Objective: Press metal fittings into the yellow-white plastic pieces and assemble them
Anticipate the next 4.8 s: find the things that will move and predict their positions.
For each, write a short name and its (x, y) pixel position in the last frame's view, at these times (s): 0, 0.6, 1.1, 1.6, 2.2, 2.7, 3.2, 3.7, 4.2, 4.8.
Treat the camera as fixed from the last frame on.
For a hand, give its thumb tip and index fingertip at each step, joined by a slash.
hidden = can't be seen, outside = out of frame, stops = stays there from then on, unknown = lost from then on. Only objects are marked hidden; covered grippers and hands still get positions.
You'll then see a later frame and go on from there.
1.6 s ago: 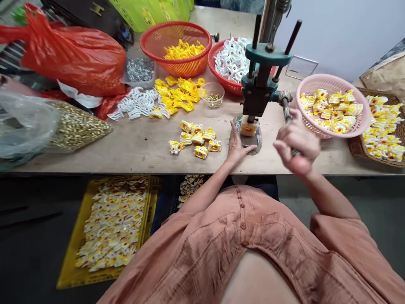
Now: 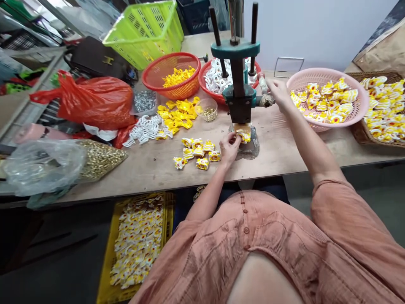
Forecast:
yellow-white plastic piece: (243, 135) (244, 158) (238, 162) (204, 159) (174, 157) stops
yellow-white plastic piece: hidden hidden hidden hidden hidden (314, 92) (248, 147) (243, 135) stops
left hand: (241, 136)/(241, 137) (248, 166)/(246, 151) (247, 169)/(242, 153) unknown
right hand: (268, 78)/(267, 91) (249, 157)/(246, 151) (244, 156)/(246, 158) (278, 133)/(275, 130) (299, 105)/(304, 101) (312, 104)/(316, 93) (252, 155)/(252, 145) (248, 138)/(247, 135) stops

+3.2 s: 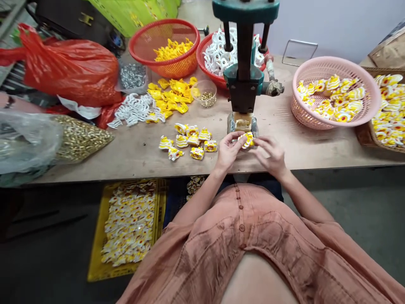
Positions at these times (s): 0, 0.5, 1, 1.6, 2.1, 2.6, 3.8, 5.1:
metal press lever with red knob: (271, 70) (271, 70) (271, 70) (271, 70) (271, 70) (269, 128) (271, 69) (271, 70)
yellow-white plastic piece: (248, 140) (243, 125) (242, 123) (242, 125) (241, 125) (241, 125) (242, 124) (243, 155)
left hand: (247, 137)/(246, 133) (241, 129)/(239, 122) (242, 124)/(240, 121) (240, 125)/(241, 122) (249, 147)/(231, 117) (252, 147)/(230, 116) (239, 126)/(239, 125) (244, 153)/(246, 149)
right hand: (250, 148)/(251, 137) (247, 129)/(247, 125) (248, 126)/(246, 121) (248, 126)/(245, 124) (275, 65)/(265, 86) (247, 126)/(250, 124) (279, 64)/(273, 82) (250, 147)/(252, 151)

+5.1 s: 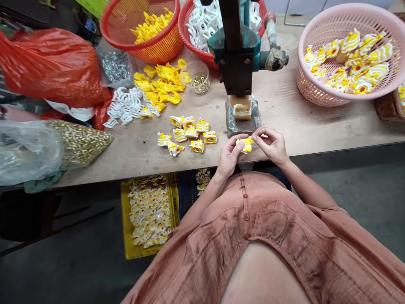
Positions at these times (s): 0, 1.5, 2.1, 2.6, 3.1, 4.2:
metal press lever with red knob: (271, 35) (271, 35) (271, 35) (271, 35) (271, 35) (292, 113)
yellow-white plastic piece: (245, 145) hidden (184, 152) stops
yellow-white plastic piece: hidden hidden (287, 89) (239, 121) (244, 110) (178, 127)
left hand: (245, 142)/(248, 137) (181, 127)/(171, 120) (231, 129)/(231, 117) (239, 129)/(236, 116) (240, 112)/(240, 107) (251, 134)/(223, 100)
right hand: (252, 136)/(254, 140) (304, 74)/(304, 68) (296, 93)/(292, 86) (244, 133)/(244, 122) (249, 112)/(247, 108) (252, 98)/(263, 109)

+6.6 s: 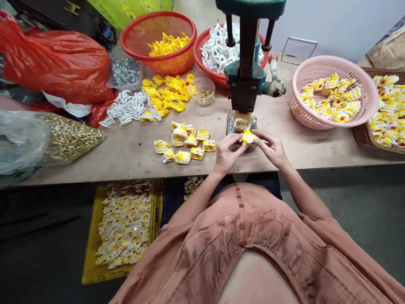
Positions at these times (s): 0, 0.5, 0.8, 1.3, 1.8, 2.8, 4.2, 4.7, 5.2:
metal press lever with red knob: (274, 70) (274, 70) (274, 70) (274, 68) (272, 127) hidden (276, 69) stops
yellow-white plastic piece: (248, 138) (243, 121) (242, 121) (242, 124) (242, 124) (243, 123) hidden (191, 132) (191, 132)
yellow-white plastic piece: hidden hidden hidden hidden hidden hidden hidden (283, 120) (245, 129)
left hand: (251, 144)/(248, 134) (242, 123)/(239, 119) (240, 124)/(240, 120) (248, 146)/(230, 115) (252, 146)/(227, 116) (240, 122)/(240, 120) (182, 132)/(184, 123) (242, 142)/(242, 128) (243, 137)/(240, 123)
right hand: (250, 141)/(247, 136) (250, 124)/(247, 119) (245, 129)/(245, 124) (272, 51)/(264, 75) (249, 146)/(264, 148) unknown

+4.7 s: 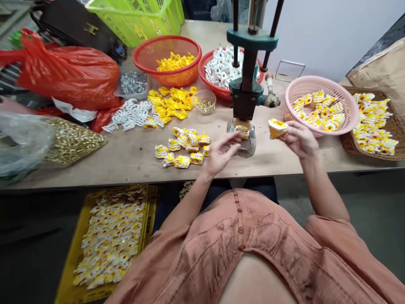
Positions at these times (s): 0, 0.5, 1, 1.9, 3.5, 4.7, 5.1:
metal press lever with red knob: (270, 85) (270, 85) (270, 85) (268, 131) (269, 86) stops
yellow-white plastic piece: (277, 128) (243, 137) (242, 131) (199, 150) stops
left hand: (240, 147)/(241, 135) (241, 144)/(239, 131) (239, 131)/(237, 127) (248, 153)/(228, 125) (188, 143)/(195, 134) (240, 139)/(239, 131) (238, 132)/(240, 128)
right hand: (283, 128)/(283, 126) (249, 143)/(245, 136) (247, 134)/(243, 131) (246, 153)/(254, 155) (302, 115)/(295, 108) (246, 140)/(244, 135) (247, 133)/(244, 129)

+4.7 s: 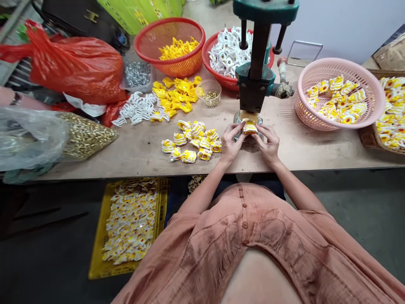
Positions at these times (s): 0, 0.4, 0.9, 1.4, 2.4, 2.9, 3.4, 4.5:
metal press lever with red knob: (282, 73) (282, 73) (282, 73) (282, 73) (309, 48) (284, 75) stops
yellow-white plastic piece: (250, 128) (249, 123) (250, 124) (248, 124) (249, 125) (235, 131) hidden (202, 129)
left hand: (247, 133)/(246, 124) (245, 124)/(246, 121) (245, 126)/(248, 121) (254, 147)/(234, 116) (248, 131)/(240, 118) (230, 128)/(233, 122) (200, 134)/(199, 122) (247, 139)/(243, 132)
right hand: (253, 134)/(252, 128) (255, 126)/(251, 122) (253, 128)/(250, 123) (298, 43)/(277, 60) outside/(307, 3) (315, 72)/(312, 78) unknown

